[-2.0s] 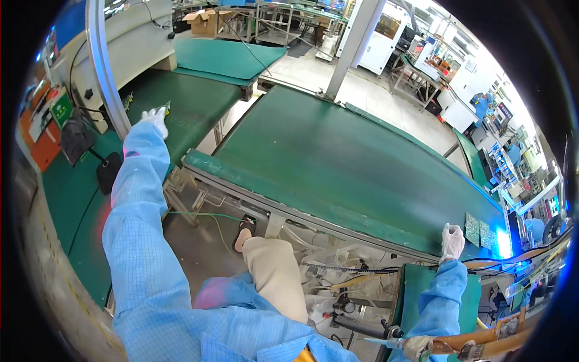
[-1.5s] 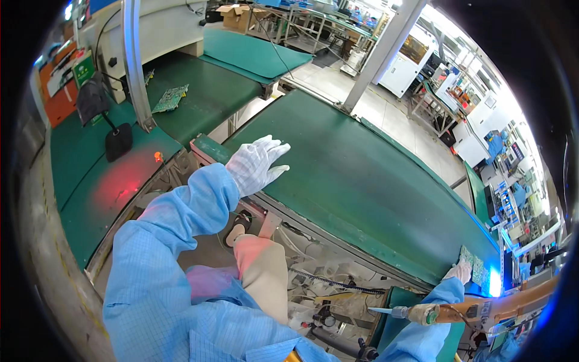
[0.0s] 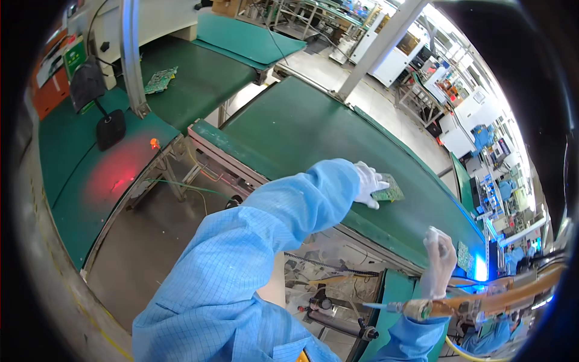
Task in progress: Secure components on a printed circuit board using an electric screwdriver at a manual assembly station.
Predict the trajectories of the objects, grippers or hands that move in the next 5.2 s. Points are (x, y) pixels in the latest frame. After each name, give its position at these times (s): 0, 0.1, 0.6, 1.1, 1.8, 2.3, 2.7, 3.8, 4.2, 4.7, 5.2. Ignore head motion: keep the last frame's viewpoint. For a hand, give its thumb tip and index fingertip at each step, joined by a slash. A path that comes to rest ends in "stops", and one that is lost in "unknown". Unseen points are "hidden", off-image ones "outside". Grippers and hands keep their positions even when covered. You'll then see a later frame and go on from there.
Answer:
cream and green circuit board: (386, 187) (389, 187) (281, 163) (128, 170) (106, 155) (98, 143) (146, 166) (312, 274) (326, 279) stops
orange dispenser tool with blue nozzle: (427, 309) (427, 309) (431, 306) (425, 289) (427, 266) (430, 264) (424, 271) (419, 263) (416, 264) stops
left hand: (374, 205)/(388, 181) (383, 198)/(389, 179) (266, 153)/(287, 148) (131, 173)/(150, 152) (100, 156)/(116, 142) (82, 150)/(88, 138) (152, 159)/(177, 141) (312, 262)/(330, 249) (304, 284)/(322, 266) (307, 289)/(324, 264) (305, 293)/(322, 269)
right hand: (433, 236)/(431, 234) (440, 256)/(439, 248) (462, 307)/(461, 249) (456, 271)/(448, 235) (456, 250)/(442, 222) (458, 249)/(444, 223) (452, 253)/(445, 218) (452, 251)/(425, 213) (442, 254)/(423, 216) (437, 256)/(420, 219) (446, 266)/(421, 230)

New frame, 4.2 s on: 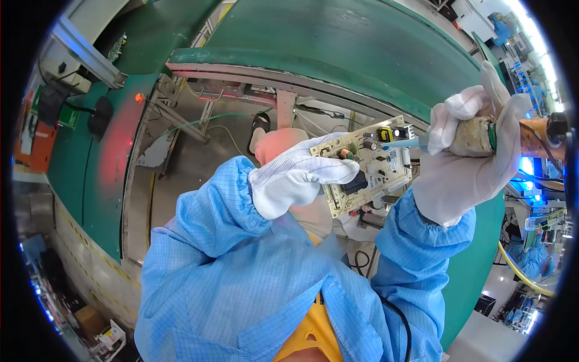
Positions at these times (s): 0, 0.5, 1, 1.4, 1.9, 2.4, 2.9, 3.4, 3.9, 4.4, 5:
cream and green circuit board: (364, 166) (368, 174) (362, 174) (352, 171) (351, 178) (348, 176) (345, 175) (338, 158) (336, 160) (305, 112) (123, 25)
orange dispenser tool with blue nozzle: (484, 137) (485, 142) (490, 146) (486, 129) (480, 131) (485, 135) (488, 138) (488, 147) (492, 146) (502, 154) (485, 201)
left hand: (342, 184)/(359, 154) (345, 190)/(362, 152) (345, 196)/(361, 160) (306, 188)/(334, 166) (304, 200)/(334, 162) unknown
right hand: (519, 120)/(478, 62) (513, 122)/(476, 64) (529, 138)/(483, 78) (528, 131)/(483, 75) (529, 129)/(481, 76) (520, 116)/(475, 65) (534, 146)/(498, 90) (523, 132)/(487, 81) (525, 130)/(487, 82) (543, 167)/(507, 103) (484, 102)/(467, 104)

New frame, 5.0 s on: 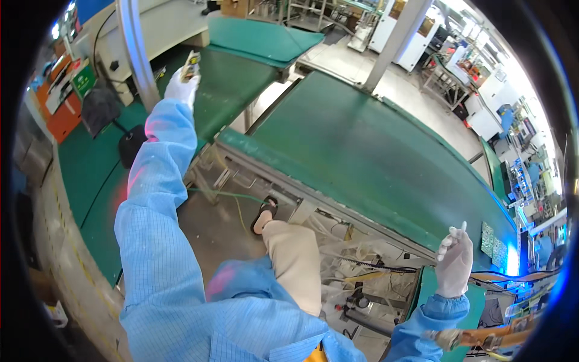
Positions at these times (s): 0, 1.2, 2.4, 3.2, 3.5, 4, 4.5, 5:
cream and green circuit board: (191, 67) (181, 90) stops
cream and green circuit board: (488, 240) (487, 238) (425, 193) (213, 186) (146, 174) (129, 173) (125, 160) (223, 193)
orange dispenser tool with blue nozzle: (457, 338) (457, 338) (457, 338) (460, 302) (457, 290) (461, 280) (459, 285) (452, 289)
left hand: (200, 79)/(192, 71) (339, 174)/(342, 155) (418, 214)/(424, 190) (214, 195)/(226, 162) (146, 173)/(162, 156) (128, 171)/(138, 156) (117, 162)/(123, 151) (221, 189)/(238, 169)
right hand: (470, 230)/(456, 233) (483, 248)/(484, 248) (480, 247)/(469, 246) (494, 284)/(491, 247) (490, 266)/(483, 233) (476, 254)/(483, 228) (468, 263)/(485, 237) (486, 266)/(480, 229)

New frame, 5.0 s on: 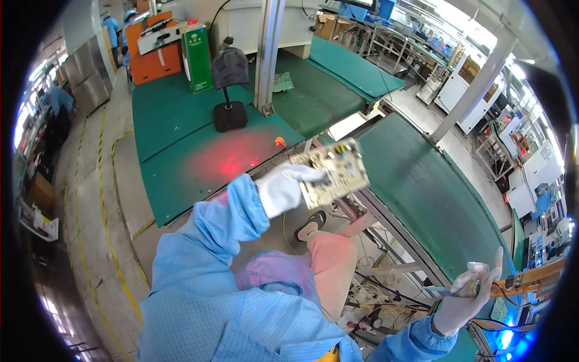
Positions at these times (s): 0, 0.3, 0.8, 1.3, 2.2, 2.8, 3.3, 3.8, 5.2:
cream and green circuit board: (330, 174) (388, 224) (407, 264) (407, 281) (403, 286) (400, 279) (400, 284) (394, 281) (393, 270)
left hand: (321, 173)/(334, 164) (385, 222)/(396, 216) (404, 265)/(411, 262) (400, 290)/(409, 277) (400, 290)/(406, 281) (393, 280)/(400, 272) (394, 284)/(402, 276) (385, 280)/(392, 273) (382, 262)/(391, 259)
right hand: (500, 274)/(498, 252) (497, 271)/(496, 245) (493, 263)/(490, 241) (495, 259)/(490, 234) (501, 268)/(484, 243) (500, 266)/(488, 240) (500, 266)/(487, 242) (498, 270)/(486, 242) (491, 269)/(483, 246)

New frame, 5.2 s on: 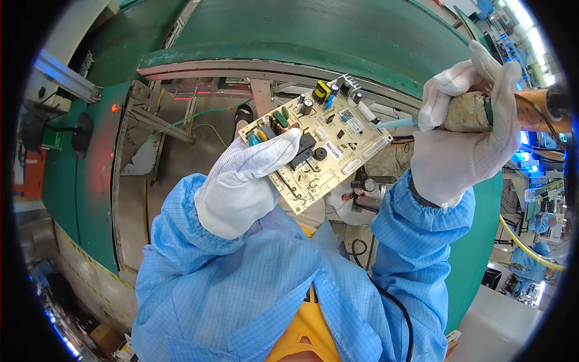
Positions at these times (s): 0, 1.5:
cream and green circuit board: (316, 143) (167, 23)
orange dispenser tool with blue nozzle: (478, 112) (450, 150)
left hand: (287, 145)/(303, 128) (154, 39)/(158, 23)
right hand: (514, 91)/(464, 35) (486, 111)/(449, 98)

